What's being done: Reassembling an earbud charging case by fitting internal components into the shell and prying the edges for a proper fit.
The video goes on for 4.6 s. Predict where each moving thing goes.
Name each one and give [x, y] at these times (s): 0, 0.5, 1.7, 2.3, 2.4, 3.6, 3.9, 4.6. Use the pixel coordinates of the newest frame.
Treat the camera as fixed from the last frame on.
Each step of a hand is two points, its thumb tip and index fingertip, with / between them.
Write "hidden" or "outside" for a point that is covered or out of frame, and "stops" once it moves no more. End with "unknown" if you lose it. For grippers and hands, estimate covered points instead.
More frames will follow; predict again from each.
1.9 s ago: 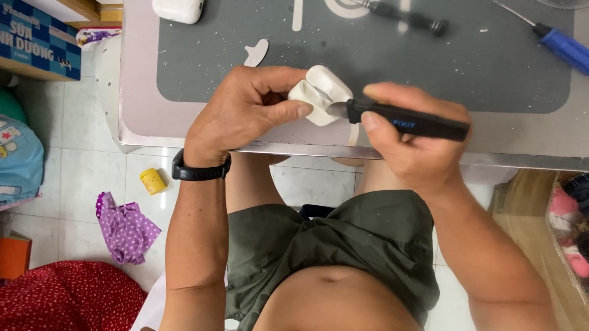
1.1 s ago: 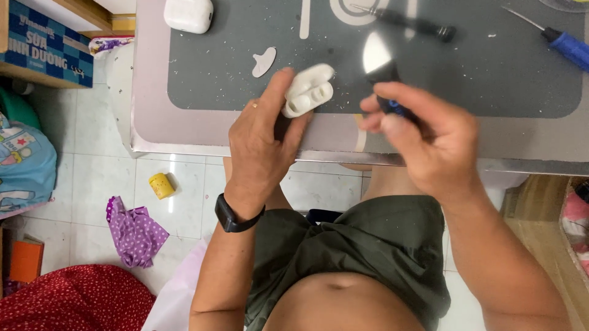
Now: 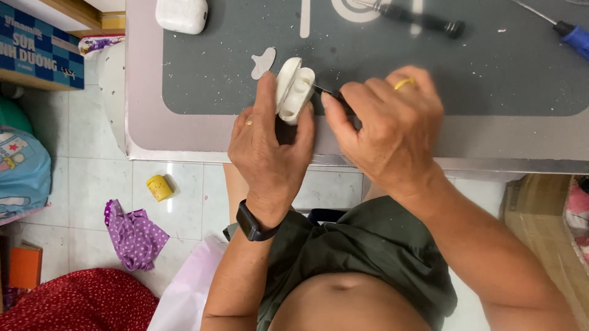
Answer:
white earbud charging case: [294, 90] [294, 93] [302, 103] [305, 93] stops
black-handled pry knife: [338, 98] [337, 109] [353, 81] [366, 81] [366, 83] [344, 104] [349, 97] [354, 95]
left hand: [296, 102]/[266, 79] [297, 103]/[274, 83] [281, 115]/[272, 88] [323, 127]/[301, 94] [318, 122]/[299, 95] [309, 103]/[304, 98] [311, 104]/[307, 99] [310, 104]/[308, 102]
right hand: [331, 84]/[356, 112] [313, 84]/[344, 107] [314, 116]/[314, 91] [326, 112]/[326, 83] [322, 111]/[322, 81] [331, 82]/[364, 121] [331, 77]/[359, 106] [336, 69]/[363, 103]

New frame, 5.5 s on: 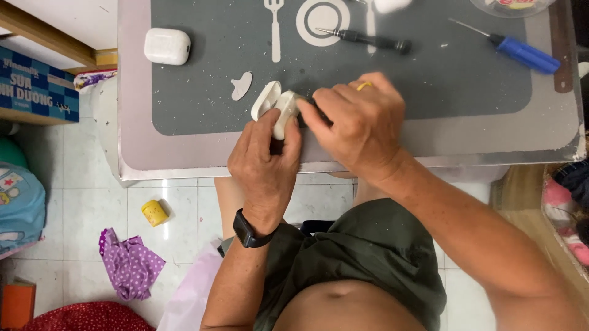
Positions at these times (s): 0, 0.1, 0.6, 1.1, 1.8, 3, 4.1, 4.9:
black-handled pry knife: [317, 107] [311, 114] [312, 111] [315, 106] [308, 111] hidden [305, 116] [333, 109]
left hand: [284, 117]/[281, 116] [284, 115]/[280, 115] [284, 115]/[280, 116] [279, 120]/[282, 116] [281, 121]/[283, 115] [282, 119]/[284, 117] [281, 118]/[282, 113] [273, 123]/[277, 119]
right hand: [303, 89]/[331, 118] [298, 99]/[327, 124] [297, 93]/[332, 124] [303, 89]/[331, 117] [296, 99]/[325, 121] [308, 93]/[331, 125] [295, 106]/[322, 126] [308, 90]/[328, 105]

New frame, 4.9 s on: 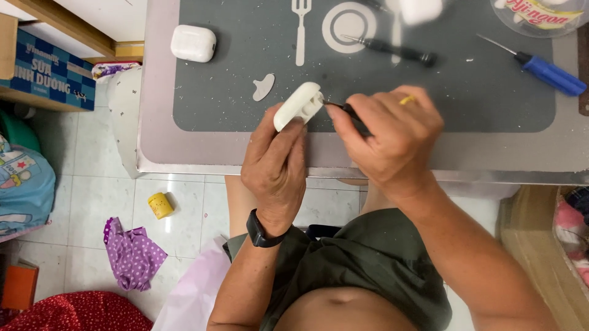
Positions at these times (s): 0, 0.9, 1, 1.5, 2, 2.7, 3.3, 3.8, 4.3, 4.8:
black-handled pry knife: [355, 117] [336, 113] [331, 119] [324, 119] [329, 115] [325, 117] [338, 105] [326, 113] [331, 107] [336, 102]
left hand: [294, 126]/[298, 123] [300, 118]/[304, 121] stops
right hand: [332, 96]/[351, 112] [324, 99]/[344, 124] [318, 104]/[345, 130] [316, 104]/[345, 135] [327, 98]/[349, 133] [317, 104]/[345, 134] [328, 92]/[351, 121] [316, 102]/[337, 123] [324, 97]/[341, 122] [324, 91]/[349, 120]

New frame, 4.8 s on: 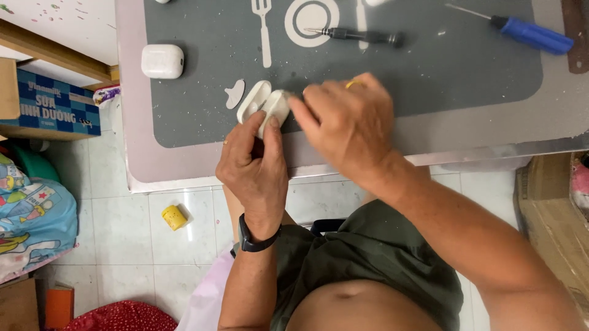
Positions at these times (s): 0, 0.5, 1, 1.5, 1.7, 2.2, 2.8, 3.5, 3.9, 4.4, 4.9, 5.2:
white earbud charging case: [263, 106] [263, 105] [264, 105] [265, 106] [266, 106] [265, 117] [264, 125] [262, 125] [267, 131] [266, 130] [268, 134] [263, 134]
black-handled pry knife: [304, 99] [305, 101] [307, 104] [312, 95] [314, 91] [334, 109] [326, 106] [326, 111] [326, 120] [322, 117] [317, 121] [306, 125]
left hand: [268, 121]/[265, 117] [266, 119]/[262, 113] [266, 119]/[268, 118] [269, 122]/[268, 119] [270, 124]/[271, 120] [272, 141]/[265, 131] [271, 144]/[268, 137] [266, 151]/[256, 156] [261, 143]/[241, 127] [263, 138]/[249, 130] [274, 142]/[253, 119] [269, 142]/[258, 119]
right hand: [290, 90]/[320, 115] [281, 100]/[309, 120] [293, 85]/[322, 118] [286, 93]/[311, 116] [299, 82]/[324, 98] [292, 140]/[286, 91] [295, 112]/[280, 90] [281, 127]/[281, 92] [289, 128]/[283, 99] [293, 120]/[277, 98] [287, 127]/[270, 100] [282, 141]/[270, 100]

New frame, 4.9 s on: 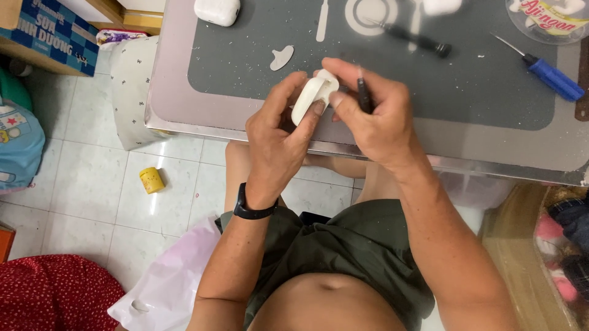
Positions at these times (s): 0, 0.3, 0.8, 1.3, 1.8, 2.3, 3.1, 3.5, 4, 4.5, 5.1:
white earbud charging case: [314, 96] [309, 95] [305, 99] [306, 102] [308, 103] [305, 101] [317, 90] [321, 86] [324, 88] [322, 85] [323, 83]
black-handled pry knife: [364, 95] [352, 96] [357, 94] [360, 96] [362, 95] [349, 100] [369, 57] [361, 93] [355, 93] [352, 101] [355, 99]
left hand: [318, 105]/[304, 78] [314, 103]/[309, 79] [312, 103]/[297, 69] [313, 107]/[302, 74] [315, 105]/[306, 79] [310, 103]/[303, 99] [317, 100]/[315, 101] [321, 95]/[319, 96] [317, 94]/[316, 96] stops
right hand: [335, 93]/[326, 64] [323, 107]/[325, 64] [328, 96]/[321, 68] [332, 96]/[325, 73] [331, 95]/[326, 75] [320, 115]/[323, 72] [374, 71]/[376, 32] [352, 83]/[375, 90] [352, 82]/[375, 105] [348, 88]/[372, 116] [347, 91]/[367, 104]

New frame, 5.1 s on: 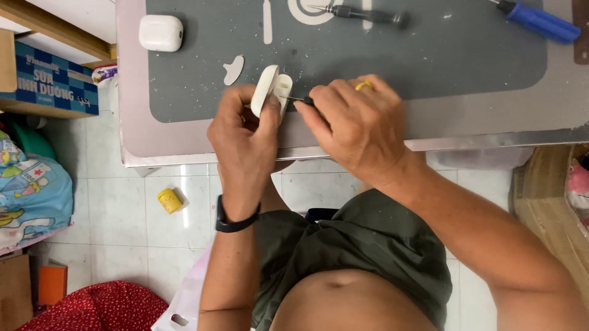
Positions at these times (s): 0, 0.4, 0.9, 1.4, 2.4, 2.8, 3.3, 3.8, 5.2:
white earbud charging case: [271, 91] [267, 97] [281, 97] [281, 93] [276, 94] [274, 91] [272, 89] [273, 90] [245, 137]
black-handled pry knife: [306, 101] [307, 97] [312, 87] [309, 86] [308, 83] [311, 78] [302, 100] hidden [318, 129]
left hand: [269, 100]/[267, 104] [278, 128]/[261, 59] [296, 122]/[284, 62] [290, 127]/[289, 54] [279, 121]/[294, 66] [278, 118]/[288, 65] [280, 114]/[286, 61] [279, 116]/[287, 61] [263, 179]/[239, 94]
right hand: [296, 94]/[320, 104] [302, 90]/[330, 106] [308, 76]/[327, 84] [305, 73]/[325, 84] [308, 69]/[329, 82] [304, 70]/[322, 75] [298, 92]/[312, 97] [297, 99]/[318, 112] [294, 132]/[324, 127]

